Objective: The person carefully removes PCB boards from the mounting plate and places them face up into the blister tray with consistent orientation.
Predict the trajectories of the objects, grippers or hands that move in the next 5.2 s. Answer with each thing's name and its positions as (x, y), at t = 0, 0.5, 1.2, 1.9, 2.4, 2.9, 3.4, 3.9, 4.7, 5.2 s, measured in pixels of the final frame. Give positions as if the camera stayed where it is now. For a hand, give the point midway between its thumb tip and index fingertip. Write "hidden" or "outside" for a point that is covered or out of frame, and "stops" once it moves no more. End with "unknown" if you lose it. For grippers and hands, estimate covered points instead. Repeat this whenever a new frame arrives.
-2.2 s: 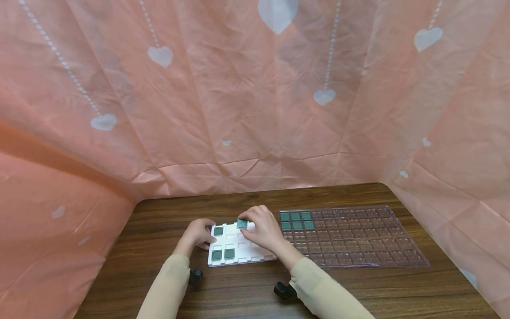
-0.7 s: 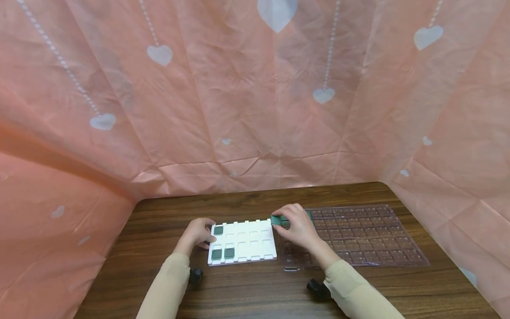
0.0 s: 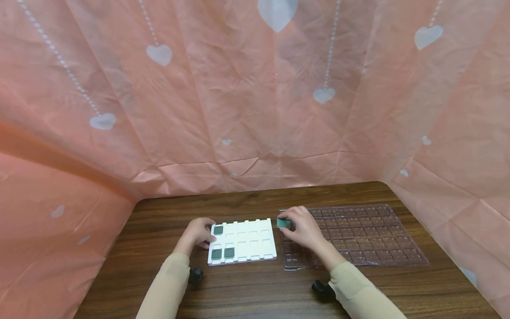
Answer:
small green square PCB: (282, 223) (286, 226) (288, 231) (288, 234) stops
right hand: (284, 223) (288, 226) (291, 231) (290, 233) (290, 233) (293, 228) (293, 225) (285, 228) (266, 232) (253, 235)

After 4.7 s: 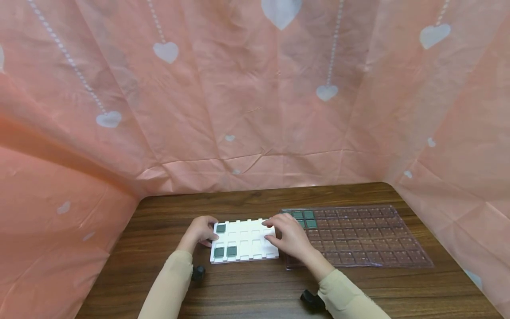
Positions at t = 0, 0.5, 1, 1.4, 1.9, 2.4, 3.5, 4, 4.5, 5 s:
right hand: (268, 231) (255, 234) (244, 240) (239, 245) (235, 247) (233, 249) (234, 252) (234, 252) (235, 251) (237, 247)

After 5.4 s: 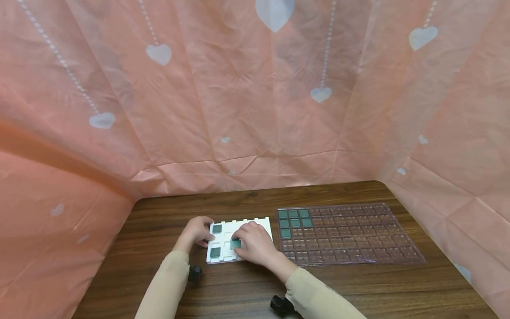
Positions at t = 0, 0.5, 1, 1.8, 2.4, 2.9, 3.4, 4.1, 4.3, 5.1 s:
small green square PCB: (236, 244) (249, 239) (263, 235) (285, 226) (295, 223) (297, 225) (297, 230) stops
right hand: (238, 245) (251, 240) (266, 236) (287, 227) (297, 224) (299, 226) (301, 229) (301, 232) (301, 232) (305, 226)

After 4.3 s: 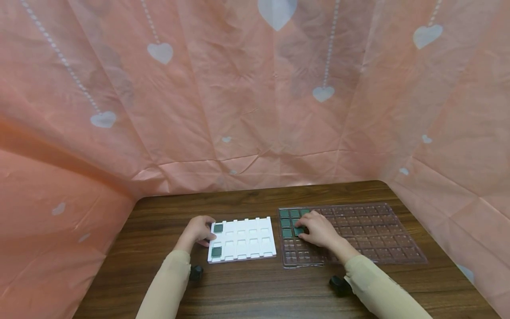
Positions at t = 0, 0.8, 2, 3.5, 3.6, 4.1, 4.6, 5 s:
right hand: (302, 232) (306, 226) (290, 227) (249, 228) (247, 228) (236, 228) (227, 223) (225, 224)

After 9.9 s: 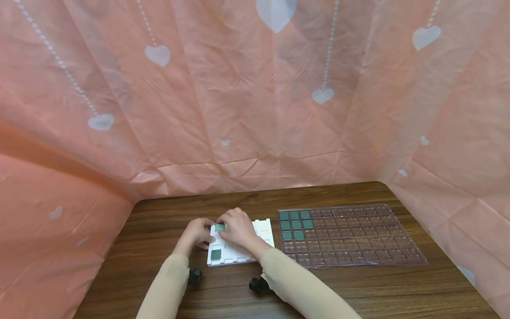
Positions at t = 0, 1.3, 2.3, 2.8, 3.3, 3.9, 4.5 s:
small green square PCB: (220, 227) (245, 225) (279, 227) (296, 224) (305, 225) (310, 227) (311, 231)
right hand: (223, 228) (248, 225) (282, 228) (299, 225) (308, 225) (314, 227) (315, 230)

